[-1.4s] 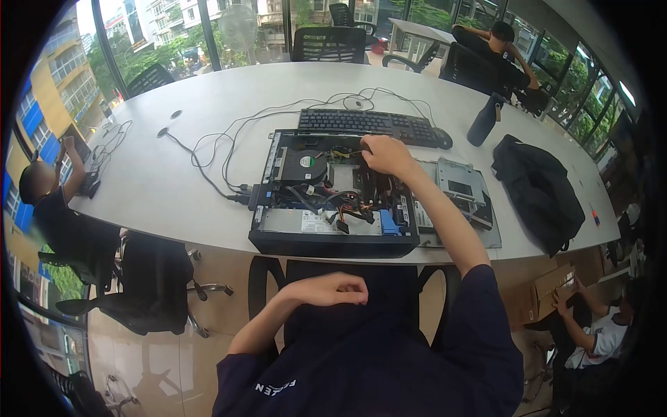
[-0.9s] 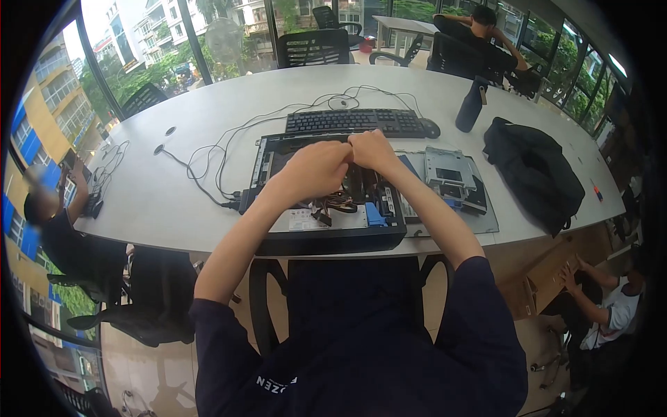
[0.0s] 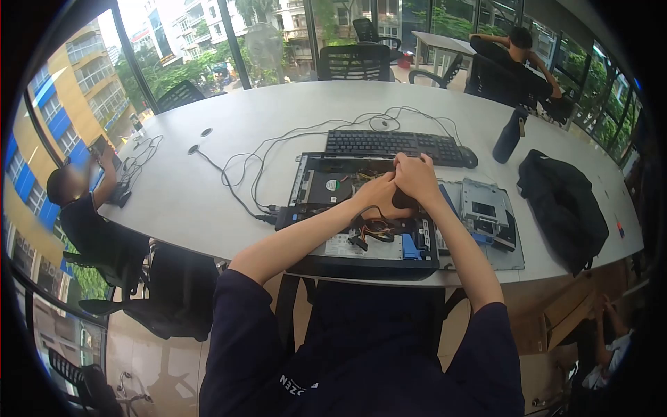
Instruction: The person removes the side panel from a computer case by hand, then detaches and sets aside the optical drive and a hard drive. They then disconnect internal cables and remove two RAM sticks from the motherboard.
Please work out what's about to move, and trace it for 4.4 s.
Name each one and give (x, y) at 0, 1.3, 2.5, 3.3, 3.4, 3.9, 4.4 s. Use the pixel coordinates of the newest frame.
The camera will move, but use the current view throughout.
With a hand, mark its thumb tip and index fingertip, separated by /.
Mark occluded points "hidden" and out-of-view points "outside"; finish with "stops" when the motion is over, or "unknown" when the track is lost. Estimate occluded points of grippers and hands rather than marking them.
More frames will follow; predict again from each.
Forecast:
left hand: (411, 215)/(405, 187) (403, 206)/(401, 186) (399, 193)/(400, 178) stops
right hand: (399, 165)/(398, 165) (392, 161)/(397, 165) (411, 195)/(409, 195) (401, 221)/(402, 221) (401, 221)/(404, 222) (403, 227)/(405, 225) (400, 221)/(403, 222)

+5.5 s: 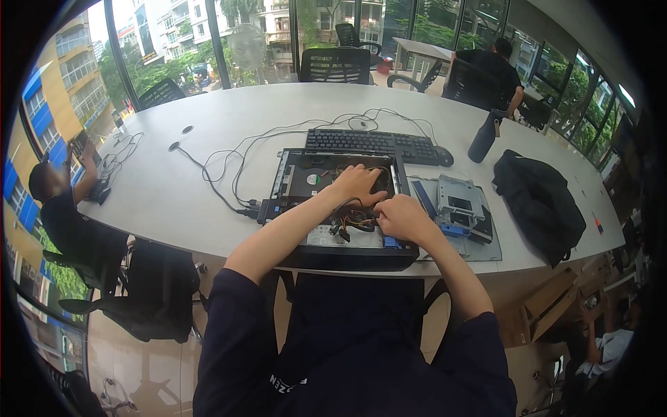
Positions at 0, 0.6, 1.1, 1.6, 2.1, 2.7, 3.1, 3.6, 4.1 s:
left hand: (384, 195)/(376, 173) (383, 196)/(373, 175) (383, 196)/(373, 175) (383, 195)/(374, 174) (383, 200)/(377, 172) (377, 199)/(377, 173) (374, 192)/(378, 172) (378, 184)/(374, 171) (380, 182)/(376, 166)
right hand: (382, 216)/(382, 217) (380, 214)/(381, 215) (380, 217)/(384, 217) (378, 217)/(383, 219) (380, 216)/(384, 217) (378, 215)/(380, 213) (376, 207)/(377, 203) (377, 211)/(381, 207) (379, 211)/(382, 208)

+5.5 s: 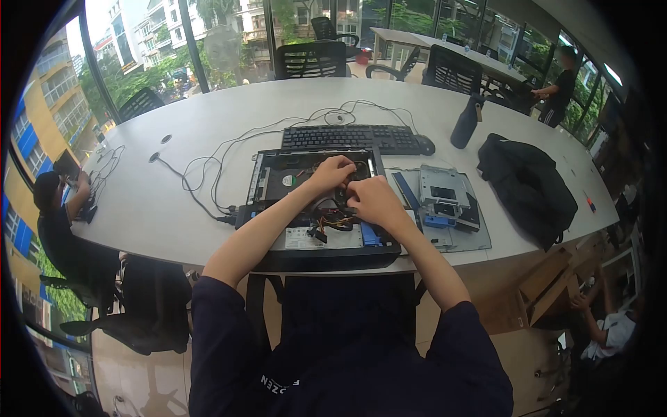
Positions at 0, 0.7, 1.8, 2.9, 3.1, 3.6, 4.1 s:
blue RAM stick: hidden (346, 184) (359, 158) (347, 212) (347, 214) (345, 215) (342, 215)
left hand: (354, 166)/(353, 167) (346, 162)/(347, 150) (349, 139)/(350, 138) (318, 223)/(318, 210) (313, 220)/(313, 204) (311, 221)/(311, 206) (308, 219)/(306, 203)
right hand: (351, 201)/(353, 199) (348, 202)/(351, 174) (362, 178)/(369, 154) (370, 215)/(371, 197) (369, 218)/(370, 198) (367, 221)/(372, 202) (357, 228)/(366, 203)

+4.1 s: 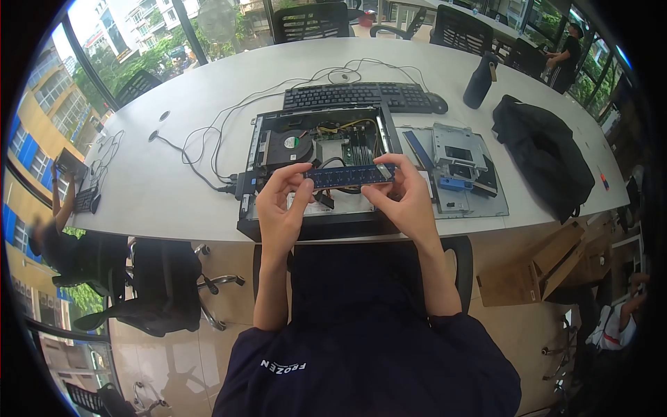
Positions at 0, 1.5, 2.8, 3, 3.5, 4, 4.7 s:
blue RAM stick: (349, 176) (355, 175) (351, 186) (352, 186) (357, 184) (352, 185) (343, 203)
left hand: (311, 182)/(308, 165) (323, 195)/(315, 165) (313, 193)/(311, 193) (314, 194)/(312, 192) (316, 191)/(312, 178) (319, 200)/(306, 167) (325, 214)/(310, 177)
right hand: (366, 191)/(375, 163) (368, 188)/(380, 161) (370, 192)/(377, 175) (370, 192)/(378, 175) (376, 183)/(378, 183) (375, 186)/(375, 197) (352, 241)/(365, 233)

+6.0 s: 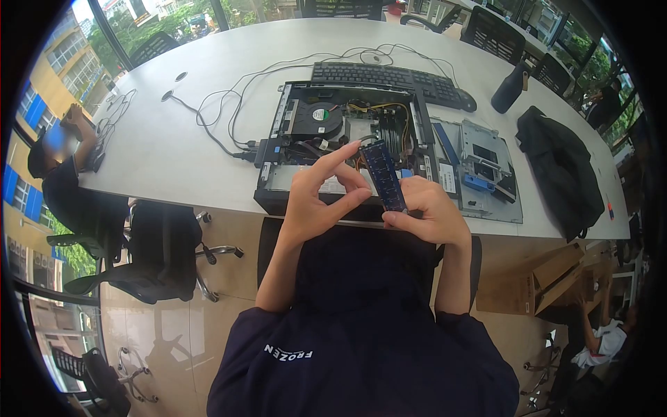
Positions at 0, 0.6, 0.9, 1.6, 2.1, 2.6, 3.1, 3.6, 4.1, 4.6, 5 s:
blue RAM stick: (384, 178) (384, 178) (383, 178) (382, 175) (370, 187) (377, 172) (383, 174) (380, 182) (375, 186) (376, 176) (379, 178)
right hand: (386, 221)/(391, 220) (386, 220)/(393, 219) (386, 220)/(393, 220) (387, 218)/(394, 222) (387, 217)/(399, 216) (410, 191)/(413, 201) (422, 176)/(417, 193) (417, 181)/(412, 195) (412, 191)/(407, 200) (414, 182)/(404, 172) (416, 184)/(409, 169)

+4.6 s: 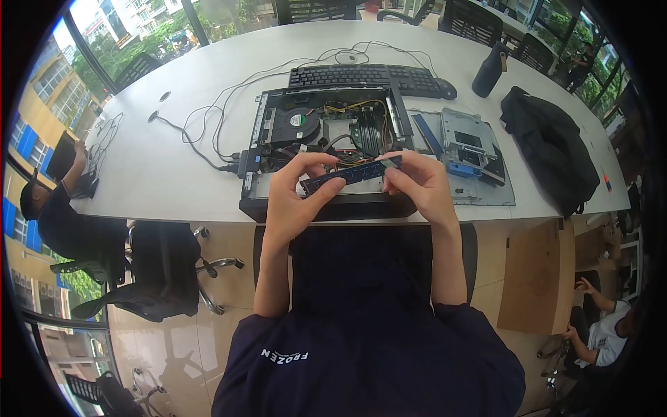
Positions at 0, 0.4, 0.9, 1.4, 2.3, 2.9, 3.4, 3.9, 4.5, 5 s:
blue RAM stick: (351, 174) (355, 175) (372, 176) (357, 192) (349, 168) (354, 169) stops
left hand: (339, 182)/(333, 162) (335, 185)/(339, 168) (350, 195)/(345, 160) (348, 194)/(345, 161) (338, 176)/(328, 163) (341, 180)/(330, 169) stops
right hand: (390, 176)/(380, 167) (392, 177)/(384, 164) (392, 167)/(393, 137) (371, 193)/(369, 164) (387, 169)/(383, 167) (393, 164)/(389, 167) stops

